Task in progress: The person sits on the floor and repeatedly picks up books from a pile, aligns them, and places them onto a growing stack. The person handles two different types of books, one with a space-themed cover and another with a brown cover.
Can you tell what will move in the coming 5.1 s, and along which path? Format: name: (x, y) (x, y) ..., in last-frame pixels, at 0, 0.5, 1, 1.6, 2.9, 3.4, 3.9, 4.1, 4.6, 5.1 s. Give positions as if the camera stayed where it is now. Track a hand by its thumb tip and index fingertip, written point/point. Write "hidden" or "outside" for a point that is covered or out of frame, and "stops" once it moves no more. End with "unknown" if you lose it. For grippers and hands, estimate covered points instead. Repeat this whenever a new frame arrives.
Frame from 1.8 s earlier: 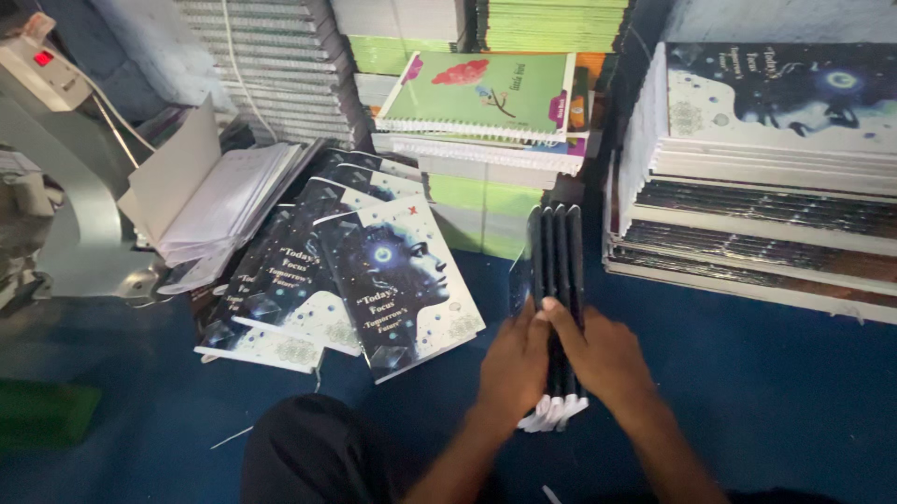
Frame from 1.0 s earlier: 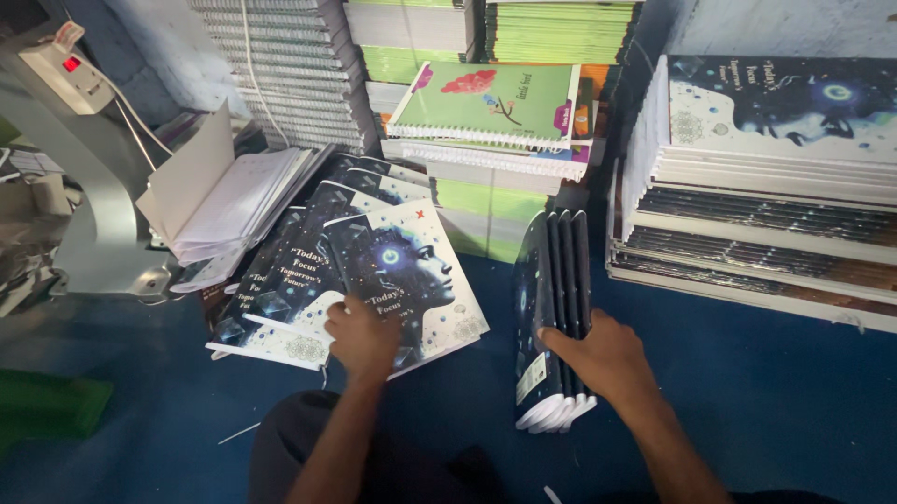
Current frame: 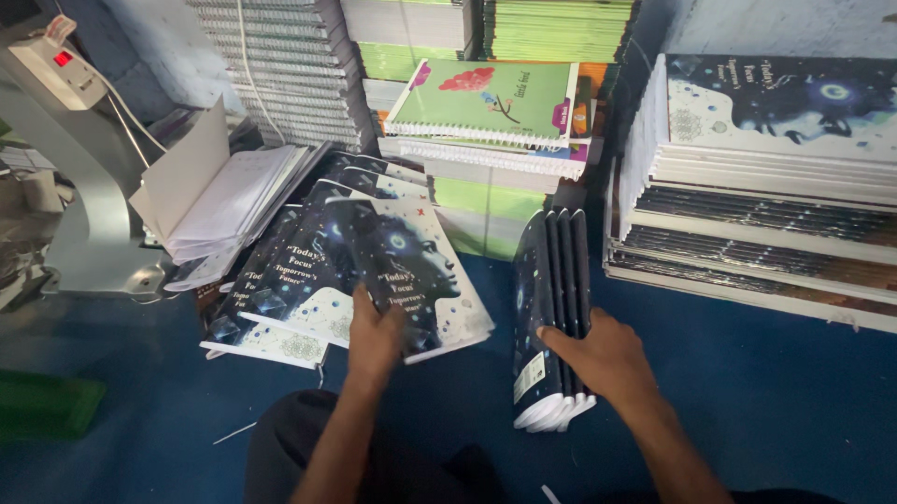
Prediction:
space-themed notebook: (413, 280) (451, 296) (518, 308) (520, 302) hidden hidden hidden hidden hidden hidden
space-themed notebook: (306, 266) (306, 266) (306, 266) (306, 266) (306, 266) (334, 262) (368, 280) (375, 282) (473, 321) (512, 306)
left hand: (398, 313)/(379, 280) (446, 310)/(431, 275) (521, 335)/(501, 293) (530, 317)/(518, 304) (350, 278)/(338, 263) (318, 280)/(272, 260) (356, 302)/(325, 269) (385, 300)/(360, 258) (480, 312)/(453, 277) (538, 290)/(504, 288)
right hand: (545, 333)/(574, 338) (544, 332)/(572, 338) (544, 332)/(568, 339) (548, 321)/(578, 346) (539, 345)/(587, 337) (541, 345)/(591, 337) (542, 345)/(590, 333) (540, 344)/(591, 333) (538, 343)/(591, 332) (528, 341)/(583, 330)

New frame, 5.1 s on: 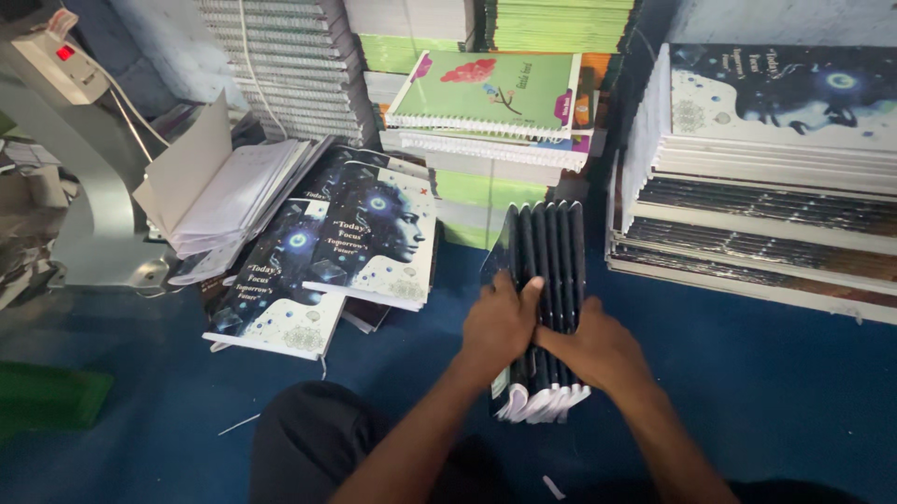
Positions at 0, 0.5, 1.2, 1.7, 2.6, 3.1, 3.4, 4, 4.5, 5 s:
bundle of space-themed notebooks: (552, 301) (538, 306) (518, 312) (563, 312) (563, 301) (564, 297) (562, 301) stops
left hand: (540, 283)/(506, 281) (596, 293)/(497, 255) (528, 298)/(486, 269) (530, 325)/(510, 258) (501, 333)/(481, 266) (490, 330)/(474, 265) (492, 331)/(474, 272) (485, 321)/(486, 287) (485, 323)/(486, 283) (487, 316)/(489, 276)
right hand: (530, 334)/(585, 323) (527, 343)/(540, 310) (559, 318)/(545, 317) (608, 333)/(588, 311) (597, 334)/(597, 302) (592, 339)/(592, 326) (589, 334)/(592, 310) (589, 337)/(587, 320) (585, 335)/(587, 305) (589, 338)/(587, 307)

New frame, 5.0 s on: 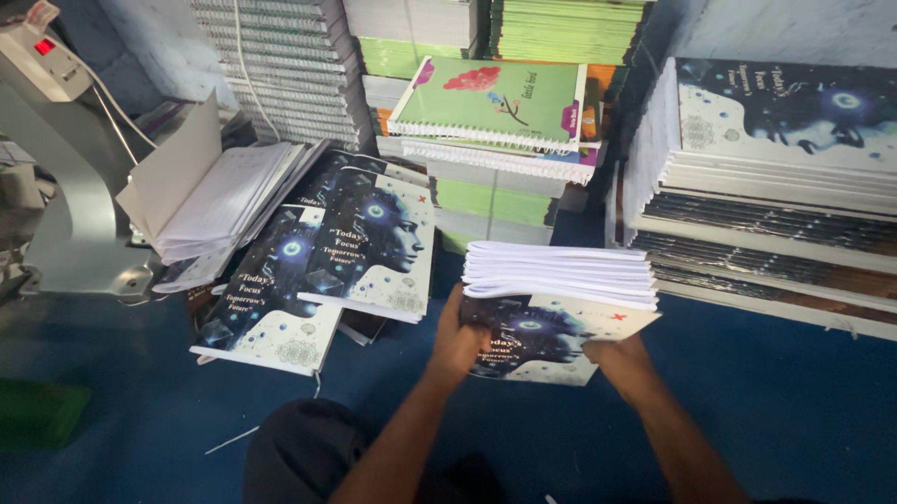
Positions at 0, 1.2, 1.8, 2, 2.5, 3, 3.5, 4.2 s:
bundle of space-themed notebooks: (554, 312) (521, 301) (533, 304) (545, 300) (542, 318) (542, 331) (561, 305) (553, 276)
left hand: (486, 327)/(488, 287) (464, 346)/(476, 315) (480, 345)/(496, 312) (486, 333)/(501, 310) (424, 262)/(453, 275) (459, 300)/(466, 293) (458, 305)/(473, 292) (459, 293)/(464, 276)
right hand: (586, 349)/(585, 317) (689, 306)/(606, 299) (605, 326)/(615, 297) (621, 319)/(621, 291) (632, 312)/(613, 296) (621, 305)/(599, 310) (756, 289)/(641, 282) (682, 323)/(626, 279)

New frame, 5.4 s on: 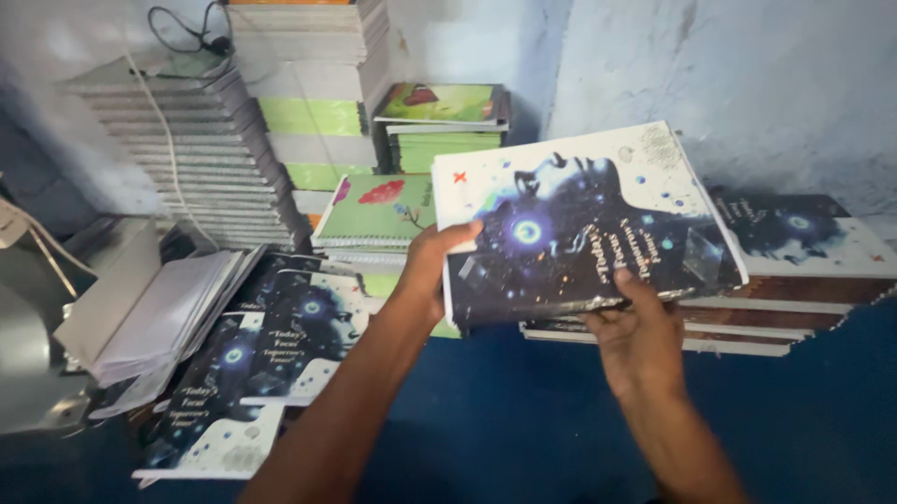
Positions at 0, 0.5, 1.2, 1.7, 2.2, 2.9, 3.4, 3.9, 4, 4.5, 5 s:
bundle of space-themed notebooks: (586, 227) (655, 169) (631, 188) (631, 190) (629, 190) (622, 174) stops
left hand: (474, 227)/(482, 220) (562, 154)/(565, 165) (552, 184)/(555, 192) (552, 188)/(554, 194) (548, 173)/(552, 183) (550, 277)/(523, 242) (544, 265)/(530, 249) (543, 258)/(530, 247) (544, 259)/(526, 246) (563, 244)/(550, 184) (558, 249)/(567, 199)
right hand: (621, 274)/(626, 256) (686, 198)/(680, 201) (653, 211)/(655, 211) (665, 211)/(657, 230) (634, 274)/(647, 286) (640, 280)/(645, 281) (634, 272)/(648, 276) (634, 264)/(652, 270) (633, 263)/(651, 271) (648, 227)/(664, 182) (639, 253)/(640, 197)

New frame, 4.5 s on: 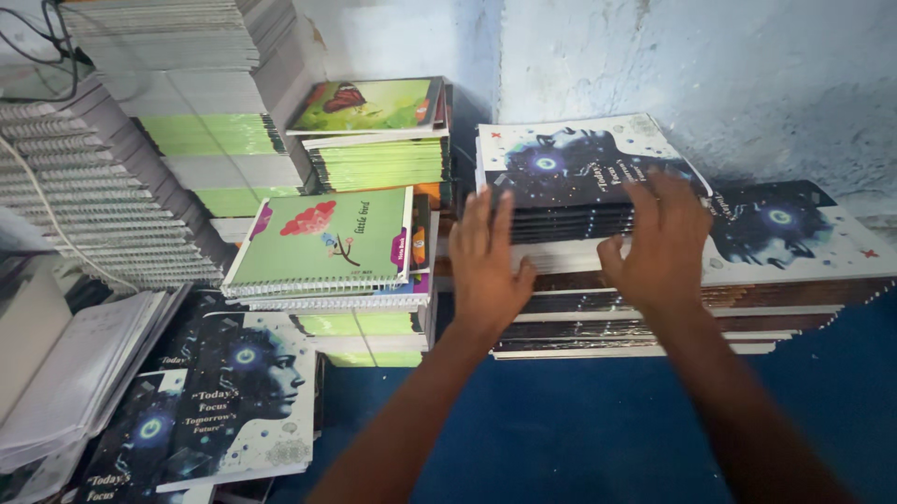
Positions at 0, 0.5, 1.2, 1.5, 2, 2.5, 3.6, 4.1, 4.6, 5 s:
space-themed notebook: (242, 396) (242, 396) (242, 396) (242, 396) (242, 396) (242, 396) (283, 405) (301, 422) (364, 424) (392, 406)
left hand: (526, 260)/(503, 195) (522, 262)/(526, 206) (516, 258)/(519, 238) (471, 315)/(468, 311) (385, 395)/(384, 388) (328, 409)/(330, 396) (293, 440)/(274, 422) (339, 447)/(315, 416) (411, 440)/(383, 406) (299, 418)/(302, 393)
right hand: (618, 234)/(632, 184) (611, 257)/(608, 195) (581, 243)/(578, 211) (518, 306)/(509, 280) (473, 386)/(466, 355) (457, 410)/(454, 384) (452, 437)/(451, 406) (419, 424)/(422, 395) (372, 406)/(386, 391) (415, 391)/(427, 367)

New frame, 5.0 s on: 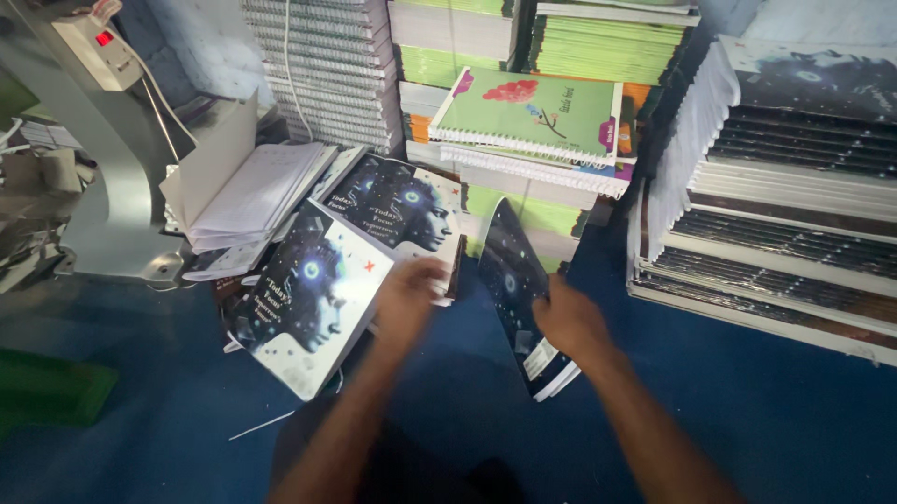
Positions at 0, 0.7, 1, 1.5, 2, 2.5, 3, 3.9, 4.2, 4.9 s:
space-themed notebook: (527, 298) (528, 299) (529, 298) (532, 300) (535, 306) (532, 304) (535, 307) (539, 299) (551, 296) (562, 295)
space-themed notebook: (308, 297) (320, 298) (329, 300) (392, 299) (480, 311) (505, 317) (511, 314) (519, 317) (532, 321) (541, 320)
space-themed notebook: (401, 220) (401, 220) (401, 220) (401, 220) (401, 220) (401, 220) (401, 220) (399, 228) (399, 230) (420, 247)
left hand: (431, 285)/(440, 264) (302, 305)/(254, 265) (306, 319)/(262, 282) (367, 301)/(341, 269) (473, 292)/(459, 282) (526, 304)/(507, 300) (519, 287)/(527, 303) (378, 264)/(352, 244) (370, 253)/(352, 240) (394, 275)/(383, 260)
right hand: (537, 300)/(550, 284) (547, 303)/(561, 285) (550, 304)/(562, 285) (550, 301)/(561, 279) (548, 304)/(552, 278) (534, 296)/(543, 271) (530, 290)/(538, 276) (542, 319)/(553, 282) (559, 322)/(572, 285) (565, 316)/(580, 284)

